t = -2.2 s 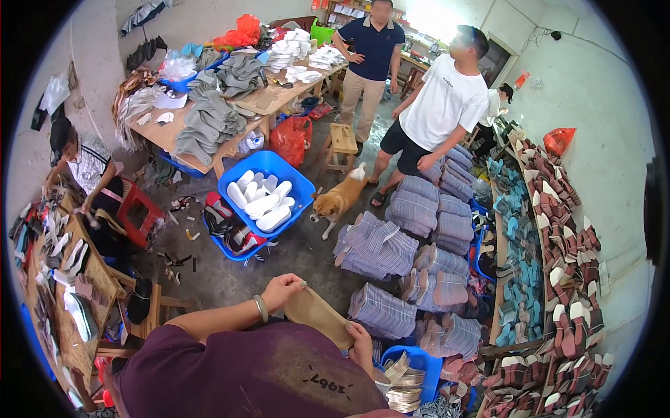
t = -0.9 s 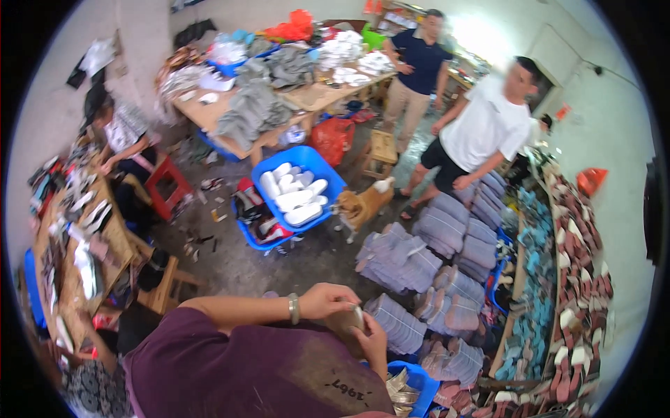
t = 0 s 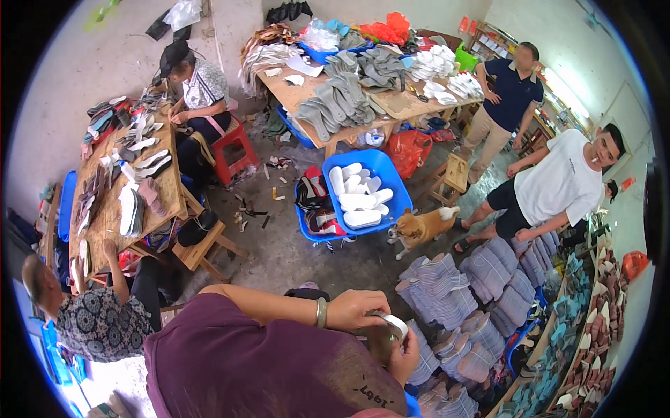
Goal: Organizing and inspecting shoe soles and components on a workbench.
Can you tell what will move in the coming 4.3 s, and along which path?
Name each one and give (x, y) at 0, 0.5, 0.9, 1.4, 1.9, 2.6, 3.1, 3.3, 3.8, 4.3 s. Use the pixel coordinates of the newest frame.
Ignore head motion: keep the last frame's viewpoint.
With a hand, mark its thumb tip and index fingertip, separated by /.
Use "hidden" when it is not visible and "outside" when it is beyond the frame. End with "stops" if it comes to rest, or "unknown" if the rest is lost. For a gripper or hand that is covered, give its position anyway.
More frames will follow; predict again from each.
tan shoe sole with white edge: (385, 333) (397, 312) (407, 271) (410, 300) outside outside (379, 417) (390, 391) (409, 351) outside
left hand: (380, 325)/(386, 314) (391, 304)/(389, 300) (400, 270)/(404, 263) (410, 279)/(414, 277) (421, 299)/(416, 299) (431, 338)/(417, 336) (441, 337)/(428, 337) (435, 346)/(425, 341) (439, 331)/(417, 331) (475, 310)/(456, 313)
right hand: (394, 340)/(404, 329) (401, 316)/(408, 306) (408, 278)/(417, 267) (408, 315)/(417, 310) outside outside outside (377, 399)/(378, 401) (403, 376)/(408, 373) outside

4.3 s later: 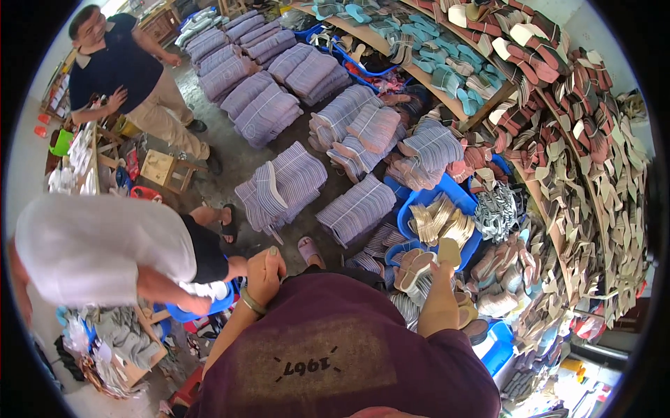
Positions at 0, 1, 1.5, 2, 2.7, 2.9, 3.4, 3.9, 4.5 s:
tan shoe sole with white edge: (448, 253) (391, 209) (298, 202) (299, 215) (301, 233) (297, 228) (293, 233) (264, 238) (175, 270)
left hand: (273, 250)/(279, 272) (264, 200)/(271, 219) (244, 177)/(250, 176) (236, 188)/(251, 190) (247, 221)/(249, 218) (257, 231)/(252, 221) (252, 243)/(252, 237) (228, 252)/(225, 248) (154, 291)/(158, 291)
right hand: (441, 259)/(444, 256) (400, 225)/(400, 222) (341, 220)/(333, 202) (345, 236)/(336, 218) (334, 233)/(326, 216) (333, 219)/(330, 205) (334, 226)/(329, 215) (300, 222)/(297, 212) (187, 248)/(186, 239)

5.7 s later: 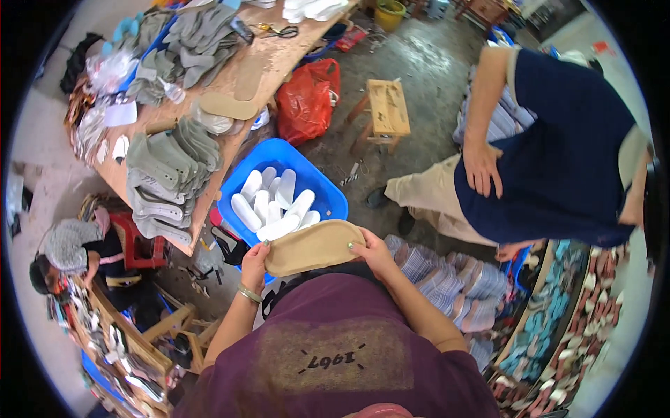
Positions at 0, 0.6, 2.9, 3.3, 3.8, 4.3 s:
tan shoe sole with white edge: (313, 247) (377, 202) (271, 60) stops
left hand: (265, 244)/(269, 245) (299, 174)/(310, 179) (340, 91)/(340, 99) (336, 98)/(335, 104) (351, 101)/(356, 103) (346, 120)/(350, 124)
right hand: (349, 247)/(348, 231) (411, 218)/(414, 198) (359, 50)/(357, 53) (362, 45)/(361, 48) (360, 39)/(359, 43) (340, 46)/(345, 54)

